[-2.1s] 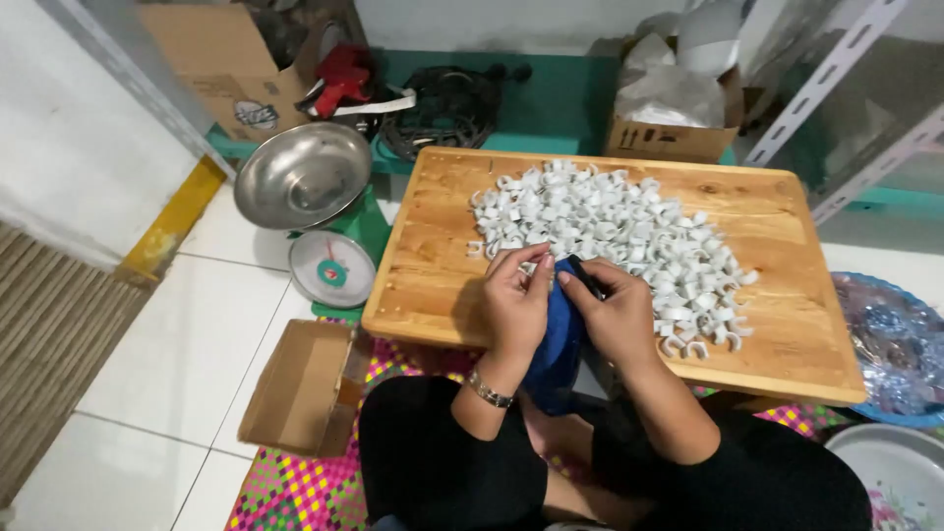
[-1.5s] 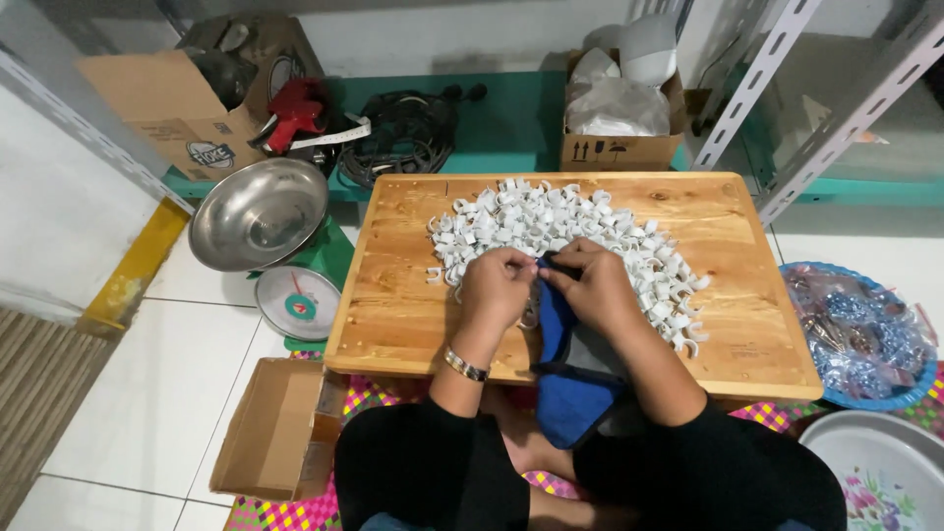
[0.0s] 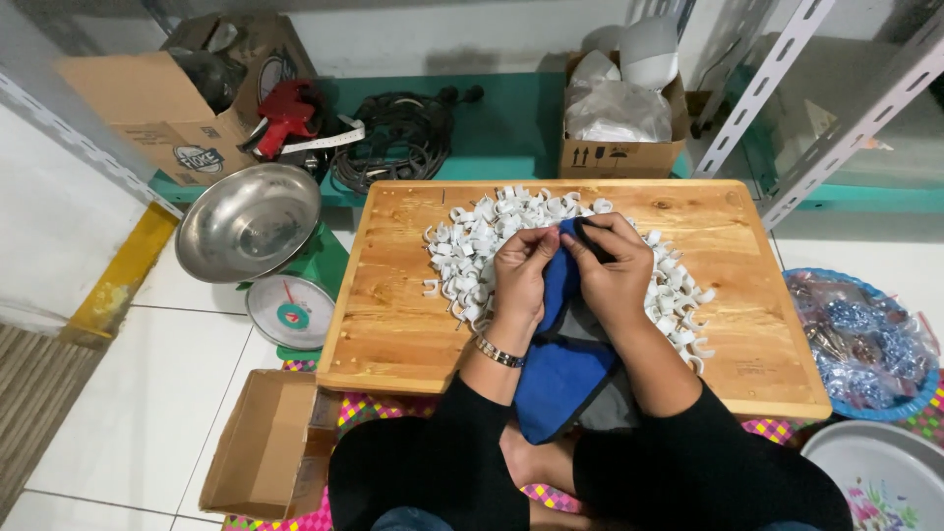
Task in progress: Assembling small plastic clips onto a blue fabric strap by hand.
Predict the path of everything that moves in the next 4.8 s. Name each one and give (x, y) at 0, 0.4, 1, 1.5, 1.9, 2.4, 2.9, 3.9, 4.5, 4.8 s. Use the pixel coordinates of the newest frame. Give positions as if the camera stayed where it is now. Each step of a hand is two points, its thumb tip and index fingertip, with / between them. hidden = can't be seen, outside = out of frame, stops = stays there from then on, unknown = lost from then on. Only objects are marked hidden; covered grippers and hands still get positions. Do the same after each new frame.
blue and grey cloth: (568, 342) (567, 344) (572, 337) (570, 338) (569, 337) (570, 338) (631, 284) (615, 287) (612, 269) (610, 272)
small white plastic cable clip: (559, 229) (557, 227) (564, 228) (563, 231) (556, 227) (559, 232) (563, 216) (570, 182) (575, 187) (567, 178)
left hand: (556, 231)/(554, 228) (552, 230)/(551, 227) (559, 231)/(559, 229) (550, 225)/(559, 233) (544, 224)/(550, 228) (548, 227)/(556, 230) (578, 241)/(581, 248) (570, 192)/(572, 189) (584, 200)/(580, 191) (572, 191)/(570, 182)
right hand: (562, 235)/(569, 230) (559, 237)/(568, 235) (572, 228)/(578, 220) (568, 236)/(576, 235) (569, 228)/(569, 226) (575, 227)/(576, 224) (666, 222)/(718, 174) (583, 217)/(581, 200) (589, 203)/(586, 179) (579, 216)/(578, 190)

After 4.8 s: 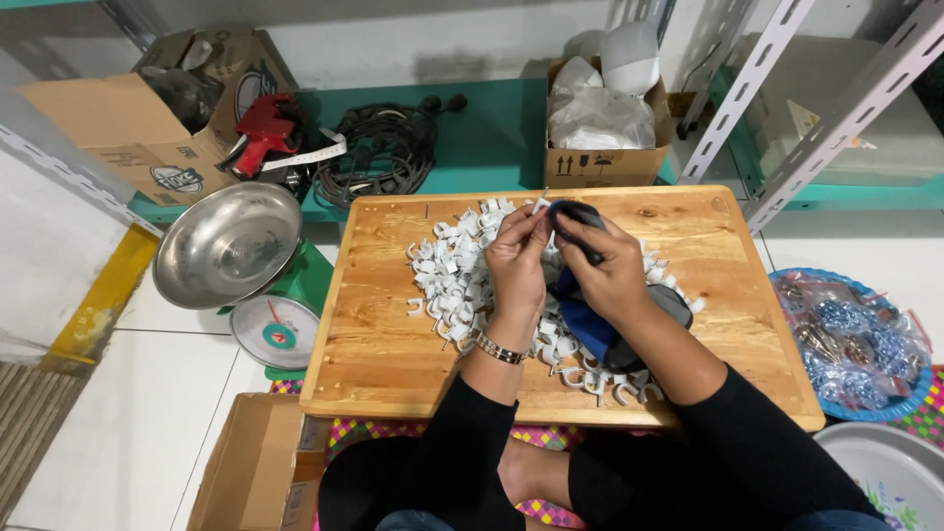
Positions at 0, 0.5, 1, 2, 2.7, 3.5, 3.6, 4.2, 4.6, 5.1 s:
blue and grey cloth: (588, 299) (600, 291) (586, 290) (622, 254) (602, 254) (599, 273) (597, 274) (590, 275) stops
small white plastic cable clip: (543, 205) (551, 212) hidden hidden hidden (567, 217) stops
left hand: (549, 218)/(546, 208) (554, 221)/(553, 213) (554, 230)/(557, 216) (590, 243)/(600, 256) (588, 211)/(589, 208) (561, 222)/(556, 207) (562, 221)/(559, 207) (562, 217)/(560, 209) (560, 217)/(558, 210) (557, 218)/(556, 217)
right hand: (556, 244)/(554, 219) (584, 229)/(585, 204) (570, 230)/(568, 230) (640, 213)/(645, 208) (571, 257)/(598, 173) (580, 243)/(580, 225) (579, 241)/(580, 223) (578, 241)/(575, 224) stops

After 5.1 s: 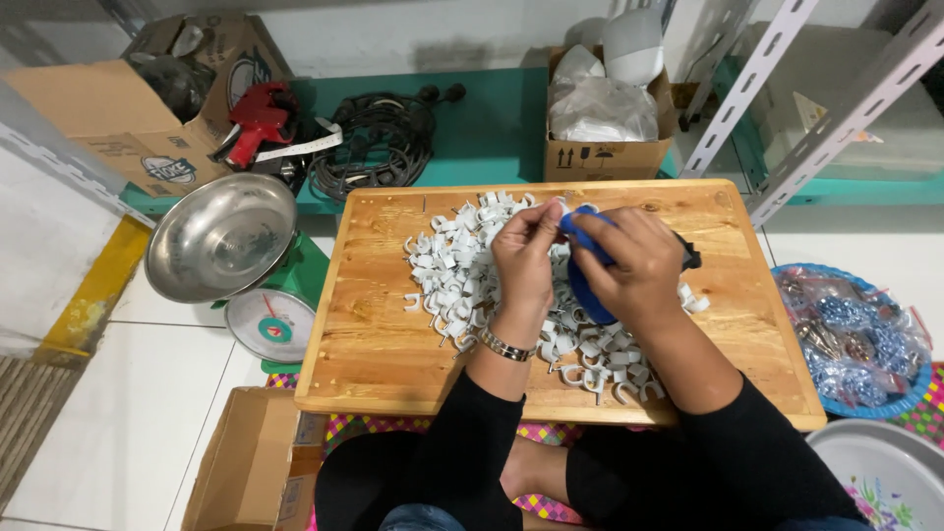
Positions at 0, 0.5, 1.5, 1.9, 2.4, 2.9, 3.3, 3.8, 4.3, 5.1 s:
left hand: (557, 208)/(556, 206) (574, 209)/(568, 205) (588, 222)/(575, 197) (593, 230)/(572, 195) (590, 224)/(571, 198) (590, 224)/(571, 196) (593, 218)/(574, 187) (572, 216)/(553, 190) (570, 212)/(553, 197) (580, 226)/(532, 167)
right hand: (575, 236)/(573, 218) (585, 218)/(581, 205) (590, 218)/(594, 207) (595, 226)/(583, 214) (595, 228)/(584, 216) (596, 221)/(587, 210) (596, 215)/(589, 199) (578, 215)/(571, 201) (589, 229)/(582, 219) (581, 218)/(581, 205)

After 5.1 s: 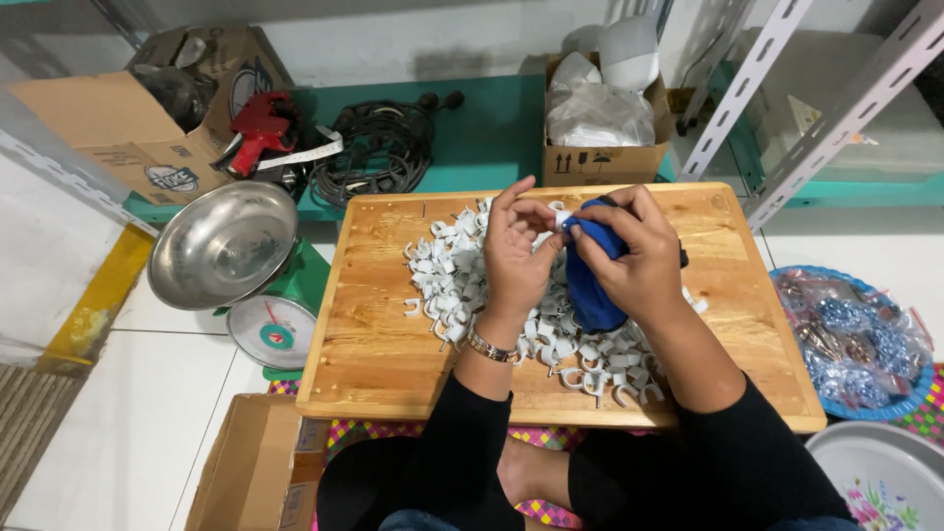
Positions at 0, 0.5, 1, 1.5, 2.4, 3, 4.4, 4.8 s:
blue and grey cloth: (592, 271) (589, 272) (595, 275) (589, 271) (595, 259) (590, 255) (592, 260) (603, 254)
left hand: (578, 233)/(530, 176) (577, 233)/(526, 174) (564, 226)/(527, 188) (564, 225)/(536, 205) (563, 224)/(543, 207) (560, 227)/(526, 200) (561, 231)/(531, 208) (558, 223)/(504, 188)
right hand: (579, 225)/(578, 212) (584, 224)/(575, 209) (582, 224)/(583, 216) (577, 223)/(573, 215) (577, 221)/(578, 214) (565, 233)/(568, 224) (567, 222)/(572, 213) (595, 213)/(594, 203)

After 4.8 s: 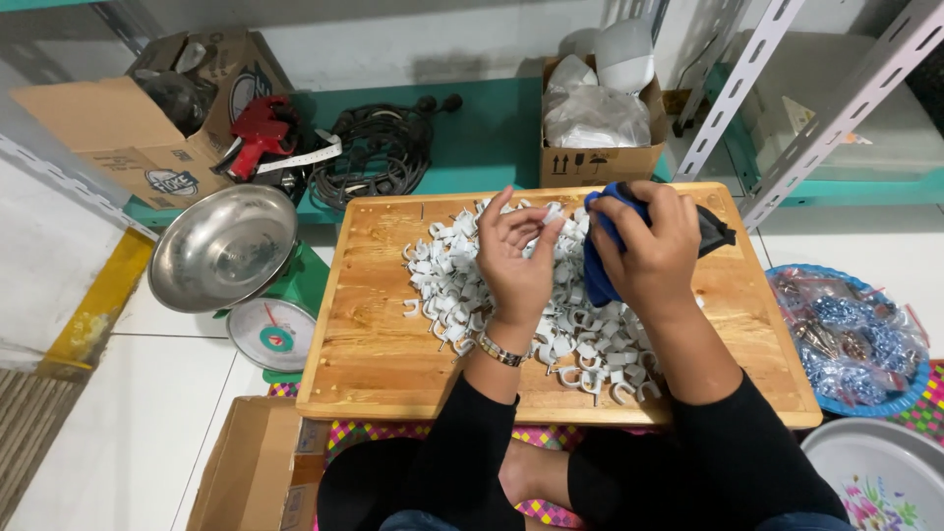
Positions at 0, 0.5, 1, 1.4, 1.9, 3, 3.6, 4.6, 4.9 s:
blue and grey cloth: (602, 251) (591, 255) (590, 257) (589, 256) stops
left hand: (557, 221)/(504, 186) (567, 224)/(539, 192) (556, 219)/(534, 210) (555, 216)/(533, 214) (564, 221)/(538, 216) (556, 220)/(545, 215) (557, 220)/(546, 215) (561, 221)/(539, 219) (559, 221)/(535, 218)
right hand: (594, 211)/(593, 200) (576, 219)/(576, 210) (572, 225)/(571, 216) (569, 230)/(568, 221) (577, 220)/(578, 211) stops

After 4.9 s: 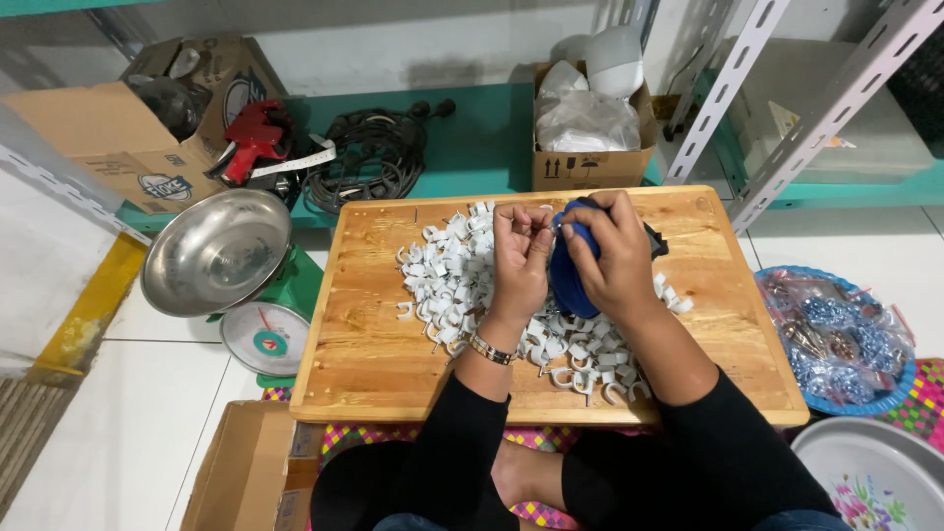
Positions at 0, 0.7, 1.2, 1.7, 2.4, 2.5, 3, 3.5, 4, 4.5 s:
blue and grey cloth: (574, 264) (578, 266) (579, 264) (584, 256) (586, 261) (586, 264) (596, 249) (593, 248) stops
left hand: (550, 225)/(526, 222) (550, 225)/(524, 225) (550, 224)/(526, 224) (547, 222)/(555, 211) (558, 225)/(559, 223) stops
right hand: (566, 228)/(562, 218) (576, 217)/(568, 212) (573, 222)/(568, 215) (586, 212)/(579, 205) (578, 221)/(571, 213) (579, 221)/(574, 214) (584, 213)/(585, 204) (584, 213)/(586, 206) (568, 222)/(569, 215) (572, 221)/(561, 201)

